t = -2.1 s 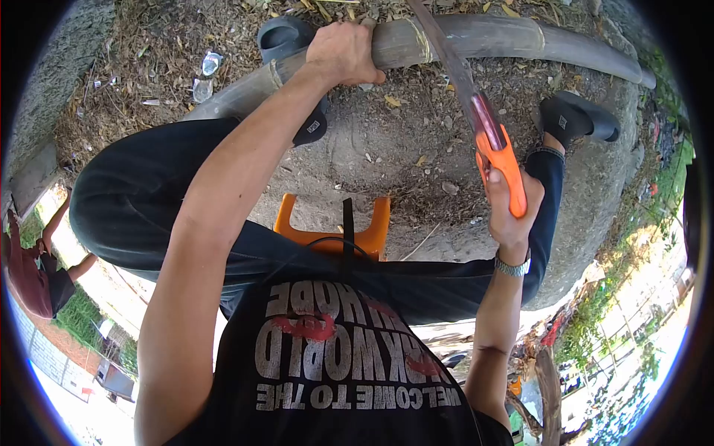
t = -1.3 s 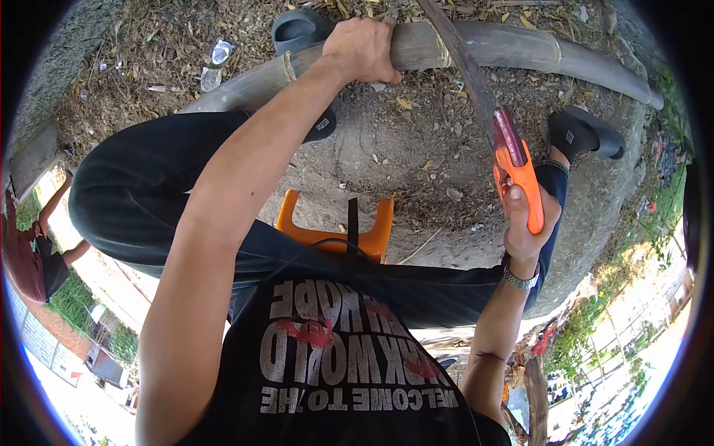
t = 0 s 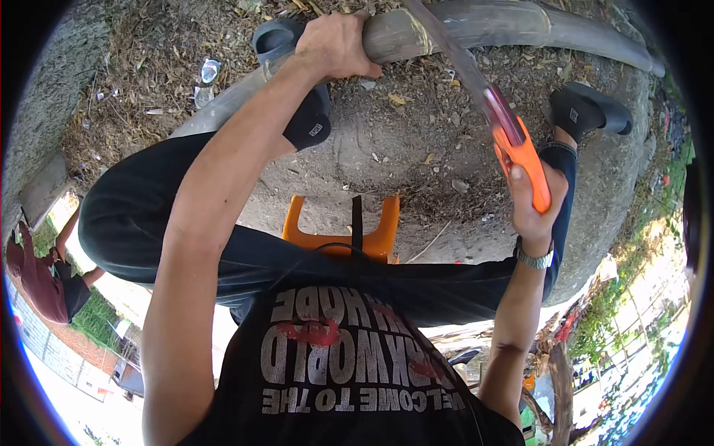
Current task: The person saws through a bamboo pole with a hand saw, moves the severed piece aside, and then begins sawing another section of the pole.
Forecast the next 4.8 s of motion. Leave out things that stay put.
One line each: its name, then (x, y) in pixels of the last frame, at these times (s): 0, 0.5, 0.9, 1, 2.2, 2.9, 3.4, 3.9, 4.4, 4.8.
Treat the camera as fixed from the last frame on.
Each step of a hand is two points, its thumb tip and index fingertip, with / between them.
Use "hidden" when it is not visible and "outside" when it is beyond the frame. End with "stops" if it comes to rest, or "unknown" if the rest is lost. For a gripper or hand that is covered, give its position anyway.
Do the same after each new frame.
hand saw with orange handle: (480, 87) (482, 95) (484, 85) (476, 83) (481, 87) (475, 72) (490, 95) (474, 67) (481, 81) (485, 83)
long gray bamboo pole: (387, 37) (389, 40) (388, 38) (387, 38) (384, 33) (383, 34) (388, 43) (387, 39) (387, 55) (384, 58)
left hand: (371, 63)/(362, 15) (373, 73)/(352, 32) (372, 72)/(352, 31) (370, 73)/(349, 34) (371, 63)/(366, 15) (375, 66)/(361, 22) (368, 68)/(350, 31) (372, 63)/(359, 23) stops
right hand: (512, 172)/(511, 166) (509, 175)/(506, 168) (511, 173)/(509, 160) (505, 172)/(504, 160) (502, 161)/(502, 154) (497, 149)/(504, 149) (522, 168)/(511, 159) (491, 126)/(494, 122) (490, 132)/(498, 132) (489, 128)/(491, 128)

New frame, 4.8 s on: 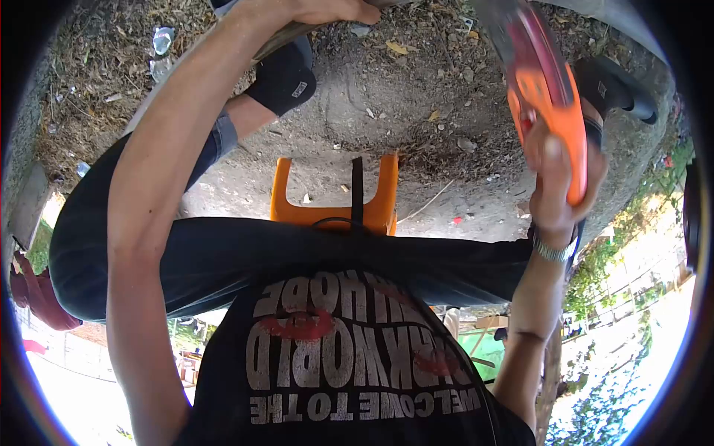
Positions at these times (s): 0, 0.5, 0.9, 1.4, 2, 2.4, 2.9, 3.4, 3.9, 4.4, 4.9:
hand saw with orange handle: (535, 61) (541, 35) (528, 82) (505, 54) (509, 100) (504, 30) (473, 79) outside (502, 187) (501, 137) (501, 137)
long gray bamboo pole: (385, 2) outside (291, 34) outside outside outside outside outside outside outside outside
left hand: (368, 10)/outside (369, 15)/outside (373, 9)/outside (375, 20)/outside (373, 21)/outside (380, 8)/outside (379, 12)/outside (379, 20)/outside (386, 18)/outside unknown
right hand: (535, 127)/(534, 122) (574, 136)/(547, 115) (511, 177)/(519, 156) (525, 178)/(522, 154) (496, 147)/(503, 129) (521, 161)/(528, 140) (495, 192)/(498, 184) (507, 148)/(507, 153) (514, 292)/(510, 289) (499, 395)/(548, 382) outside

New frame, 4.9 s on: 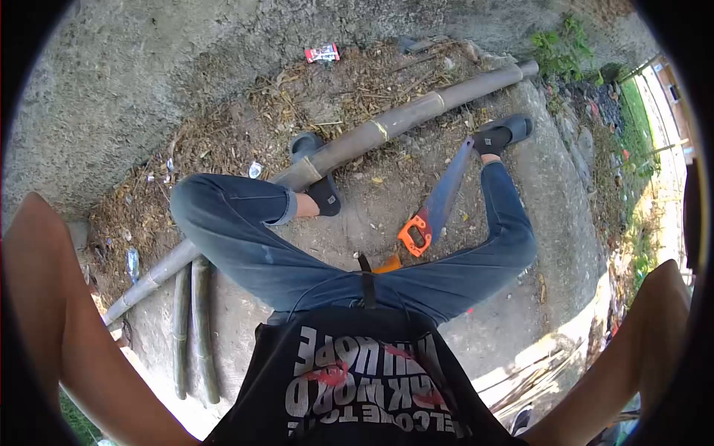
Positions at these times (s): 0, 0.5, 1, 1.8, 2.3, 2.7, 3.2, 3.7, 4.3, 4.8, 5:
hand saw with orange handle: (441, 201) (441, 201) (443, 196) (434, 175) (456, 145) (402, 135) (400, 132) (402, 137) (401, 136) (409, 134) (408, 129)

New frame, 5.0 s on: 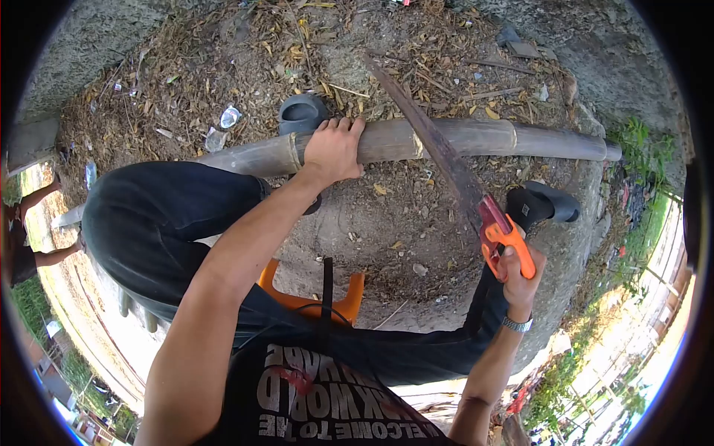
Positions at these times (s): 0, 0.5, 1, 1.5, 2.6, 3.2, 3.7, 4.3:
hand saw with orange handle: (455, 173) (443, 183) (444, 207) (437, 177) (438, 187) (446, 213) stops
right hand: (509, 245)/(507, 260) (469, 263)/(472, 261) (455, 271)/(459, 267) (452, 246)/(457, 248) (446, 251)/(451, 249) (450, 278)/(453, 273) (449, 273)/(454, 263) (458, 283)/(461, 272)

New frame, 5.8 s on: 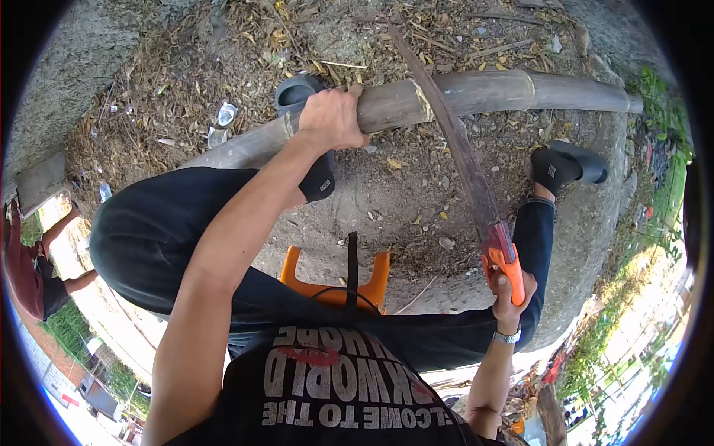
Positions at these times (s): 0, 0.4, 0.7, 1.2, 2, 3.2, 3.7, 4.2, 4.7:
hand saw with orange handle: (472, 178) (453, 126) (440, 120) (441, 116) (466, 199) (446, 106) (454, 132) (465, 173) (498, 126)
long gray bamboo pole: (385, 106) (389, 106) (389, 108) (395, 106) (419, 108) (424, 106) (418, 106) (409, 107) (417, 121)
left hand: (360, 135)/(352, 95) (361, 135)/(351, 96) (363, 135)/(354, 95) (364, 131)/(362, 84) (369, 138)/(360, 83) (369, 135)/(362, 83) (367, 134)/(361, 84) stops
right hand: (496, 270)/(496, 257) (486, 209)/(488, 203) (468, 187)/(474, 194) (462, 183)/(473, 194) (485, 273)/(486, 275) (479, 184)/(487, 188) (497, 208)/(499, 215) (491, 247)/(491, 243) (524, 223)/(528, 224)

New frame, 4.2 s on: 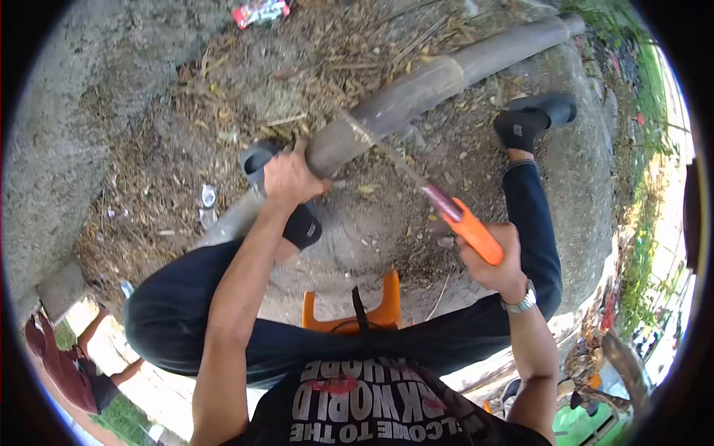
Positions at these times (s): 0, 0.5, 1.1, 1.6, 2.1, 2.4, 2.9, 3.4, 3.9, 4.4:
hand saw with orange handle: (415, 178) (414, 128) (431, 229) stops
long gray bamboo pole: (331, 147) (340, 158) (331, 169) (305, 129) (332, 140) (321, 118) (329, 125) (343, 208) stops
left hand: (323, 180)/(299, 139) (326, 177)/(303, 140) (330, 178)/(304, 137) (323, 167)/(302, 130) (337, 165)/(314, 119) (310, 151)/(310, 122) (314, 155)/(311, 118) (259, 149)/(247, 107) unknown
right hand: (460, 239)/(460, 234) (468, 209)/(475, 207) (433, 265)/(484, 224) (342, 68)/(352, 56) (433, 58)/(437, 68) (413, 53)/(441, 64) (396, 104)/(431, 99) (539, 335)/(547, 315) (617, 325)/(619, 308) (627, 369)/(628, 359)

